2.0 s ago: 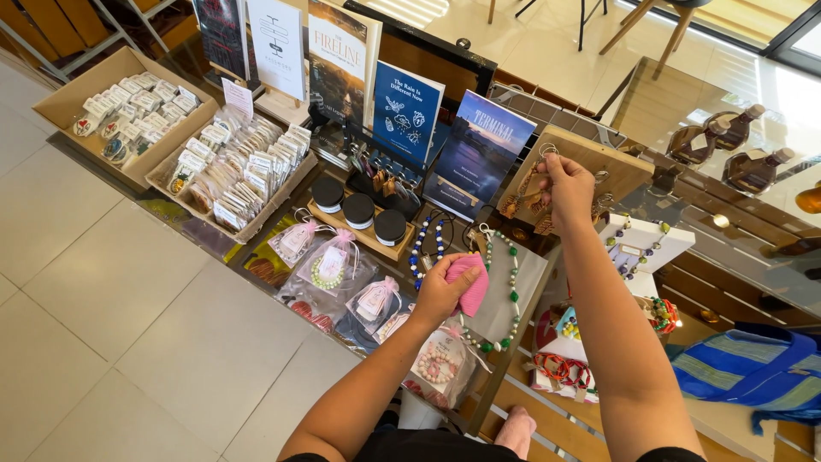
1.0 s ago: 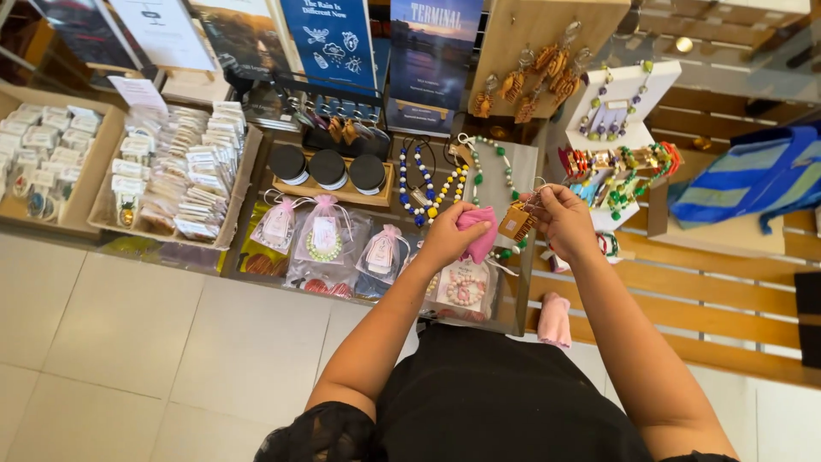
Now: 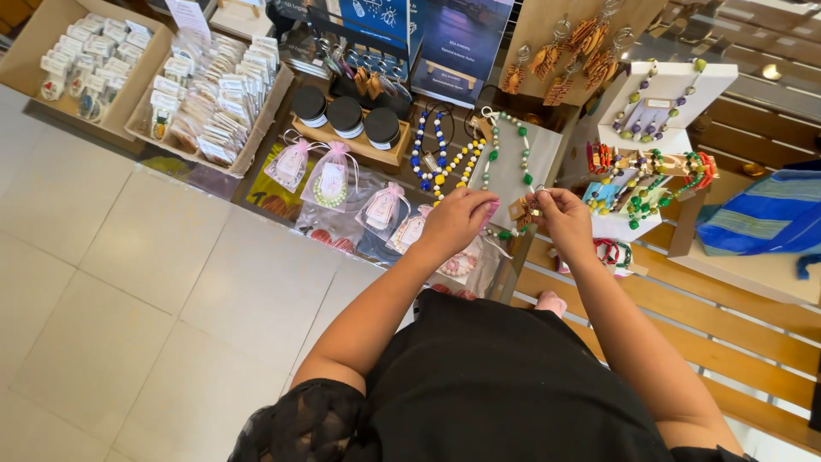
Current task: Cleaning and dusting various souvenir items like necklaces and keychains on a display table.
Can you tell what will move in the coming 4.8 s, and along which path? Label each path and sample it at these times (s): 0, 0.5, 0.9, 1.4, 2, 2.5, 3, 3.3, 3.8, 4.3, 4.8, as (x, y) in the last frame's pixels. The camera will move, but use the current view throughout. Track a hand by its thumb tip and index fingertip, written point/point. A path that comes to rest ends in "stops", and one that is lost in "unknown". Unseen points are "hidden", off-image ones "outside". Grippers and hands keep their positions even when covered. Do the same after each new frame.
pink cloth: (489, 213) (472, 230) (468, 232) (495, 224) (500, 235) (488, 227) (497, 263) (483, 256) (462, 261) (425, 234) (402, 221)
carved wooden keychain: (527, 216) (534, 217) (540, 217) (547, 218) (533, 210) (531, 228) (529, 245) (525, 264) (499, 265) (462, 230) (442, 219)
carved wooden keychain: (518, 209) (502, 209) (503, 204) (512, 192) stops
left hand: (490, 208)/(494, 199) (476, 219)/(478, 206) (474, 220)/(473, 204) (495, 210)/(500, 197) (501, 220)/(513, 213) (490, 215)/(495, 206) (502, 255)/(505, 240) (486, 245)/(489, 230) (463, 252)/(467, 236) (427, 222)/(434, 209) (404, 208)/(415, 197)
right hand: (543, 193)/(536, 194) (520, 182)/(513, 186) (518, 184)/(513, 186) (574, 174)/(562, 179) (562, 173)/(544, 172) (533, 204)/(500, 211) (535, 242)/(520, 233) (544, 251)/(526, 245) (514, 253)/(497, 246) (477, 217)/(468, 207) (462, 208)/(452, 198)

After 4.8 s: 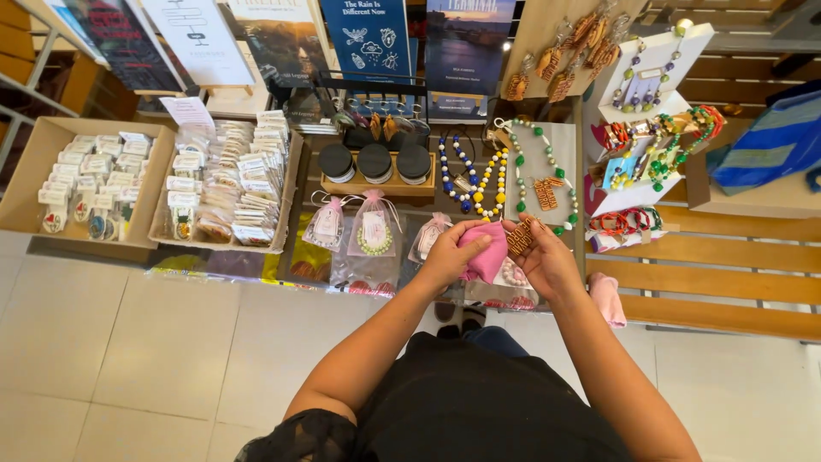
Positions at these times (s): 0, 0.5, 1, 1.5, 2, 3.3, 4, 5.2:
pink cloth: (485, 252) (479, 252) (493, 215) (583, 203) (604, 187) (587, 189) (580, 194) (591, 228)
carved wooden keychain: (518, 239) (514, 244) (515, 229) (589, 198) (593, 201) (595, 188) (587, 210) (598, 204)
left hand: (488, 238)/(488, 225) (481, 240)/(482, 222) (499, 233)/(489, 192) (570, 220)/(590, 198) (592, 209)/(611, 181) (569, 213)/(594, 190) (574, 212)/(580, 179) (580, 236)/(594, 206)
right hand: (539, 223)/(522, 216) (531, 225)/(515, 220) (534, 209)/(512, 209) (616, 178)/(588, 172) (613, 178)/(583, 176) (619, 175)/(580, 175) (603, 190)/(586, 181) (611, 178)/(587, 177)

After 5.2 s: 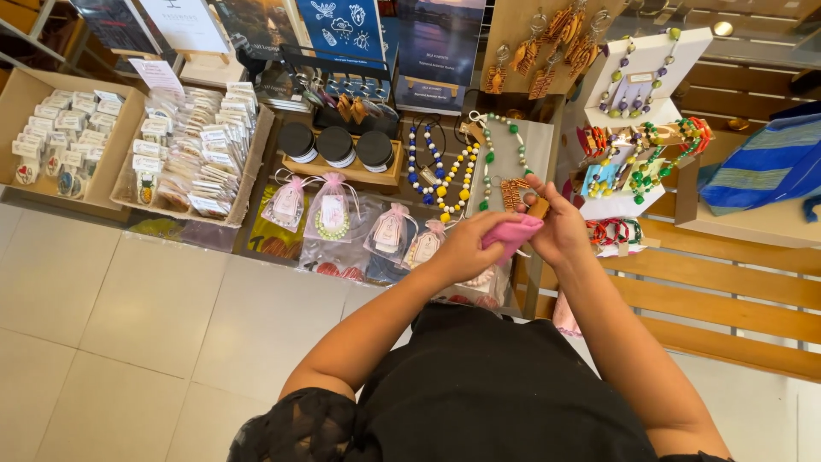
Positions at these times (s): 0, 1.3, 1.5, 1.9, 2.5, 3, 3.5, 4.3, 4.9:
pink cloth: (511, 235) (462, 177) (480, 193) (513, 234) (519, 199) (536, 218) (532, 205) (481, 194) (471, 203)
carved wooden keychain: (538, 208) (502, 247) (506, 242) (540, 223) (551, 234) hidden hidden (514, 195) hidden
carved wooden keychain: (512, 194) (512, 194) (512, 194) (512, 194) (512, 194) (512, 194) (507, 199) stops
left hand: (499, 242)/(516, 212) (452, 192)/(468, 166) (466, 201)/(486, 175) (506, 228)/(518, 207) (512, 207)/(521, 177) (528, 221)/(537, 191) (526, 219)/(531, 190) (479, 204)/(473, 179) (469, 214)/(464, 188)
right hand: (553, 182)/(530, 179) (503, 216)/(490, 209) (507, 208)/(494, 208) (543, 190)/(530, 184) (539, 200)/(535, 201) (557, 162)/(547, 172) (592, 173)/(582, 179) (510, 195)/(509, 185) (500, 181)/(504, 181)

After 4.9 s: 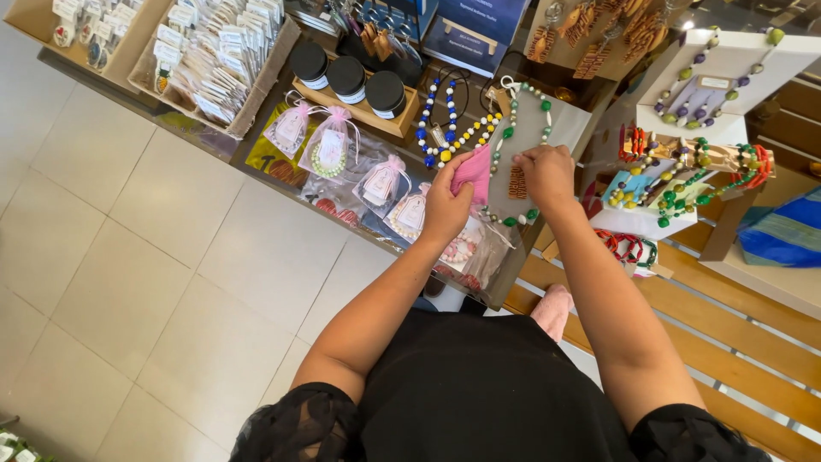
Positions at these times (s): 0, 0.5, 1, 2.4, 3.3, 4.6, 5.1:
pink cloth: (473, 173) (536, 166) (512, 162) (512, 185) (511, 140) (476, 114) (481, 119)
carved wooden keychain: hidden hidden (537, 156) (525, 208) (532, 161) (550, 10) outside
carved wooden keychain: (518, 180) (530, 169) (545, 155) (537, 211) (534, 163) (546, 17) outside
left hand: (468, 184)/(470, 155) (511, 191)/(536, 170) (489, 187)/(516, 178) (488, 187)/(525, 172) (493, 148)/(522, 110) (464, 127)/(481, 85) (470, 130)/(488, 90)
right hand: (517, 157)/(522, 158) (576, 135)/(566, 146) (596, 127)/(579, 134) (557, 148)/(544, 145) (557, 119)/(545, 115) outside outside

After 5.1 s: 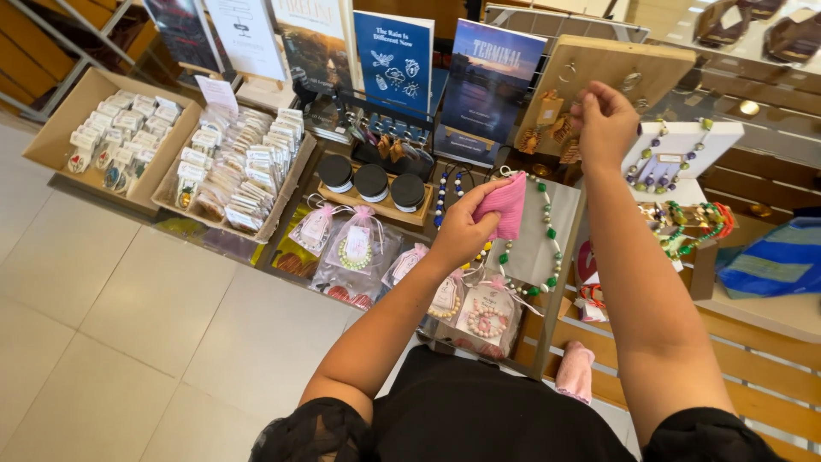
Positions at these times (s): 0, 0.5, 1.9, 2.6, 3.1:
pink cloth: (504, 205) (534, 203) (504, 225) (490, 225) (483, 226)
carved wooden keychain: (548, 112) (548, 112) (557, 98) (541, 101) (541, 101)
left hand: (495, 215)/(508, 183) (529, 211)/(539, 182) (501, 231)/(507, 205) (486, 232)/(493, 205) (479, 233)/(485, 206)
right hand: (589, 93)/(590, 85) (584, 127)/(582, 121) (553, 102)/(564, 92) (578, 98)/(583, 93) (583, 90)/(586, 88)

